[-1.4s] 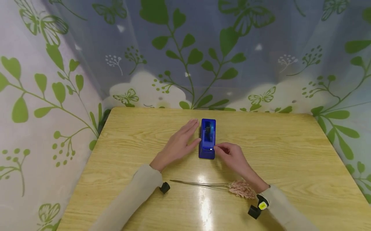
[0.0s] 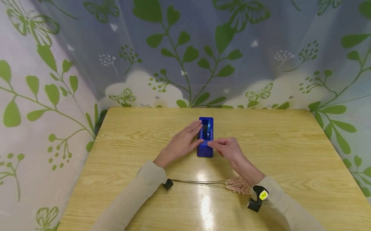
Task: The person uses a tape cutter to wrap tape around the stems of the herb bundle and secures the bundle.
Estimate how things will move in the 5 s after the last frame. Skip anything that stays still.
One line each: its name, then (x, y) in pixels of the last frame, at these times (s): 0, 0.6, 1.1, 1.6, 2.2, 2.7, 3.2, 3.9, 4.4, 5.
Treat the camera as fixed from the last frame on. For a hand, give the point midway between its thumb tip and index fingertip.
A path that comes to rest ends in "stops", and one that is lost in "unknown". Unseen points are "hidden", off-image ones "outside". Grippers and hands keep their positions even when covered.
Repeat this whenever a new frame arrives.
clear tape strip: (209, 139) (208, 145) (208, 151) (209, 157) (207, 165) stops
left hand: (202, 132) (202, 132) (202, 132) (202, 132) (202, 132) (196, 144) (198, 175) (197, 181) (197, 180) (201, 176)
right hand: (208, 142) (207, 151) (208, 161) (208, 168) (205, 180) stops

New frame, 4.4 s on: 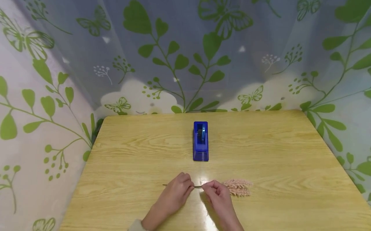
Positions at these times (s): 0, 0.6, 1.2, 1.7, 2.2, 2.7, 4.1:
pink dried herb bundle: (216, 187) (218, 181) (220, 179) (222, 178) (220, 181) (221, 180) (224, 181)
left hand: (193, 184) (197, 180) (201, 179) (202, 179) (200, 182) (201, 182) (205, 181)

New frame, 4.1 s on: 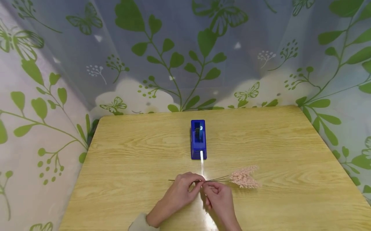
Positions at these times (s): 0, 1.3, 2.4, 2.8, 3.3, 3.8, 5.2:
pink dried herb bundle: (223, 178) (222, 180) (222, 184) (221, 186) (221, 185) (220, 182) (219, 179)
right hand: (202, 181) (205, 173) (210, 184) (206, 184) (208, 183) (208, 182) (204, 180)

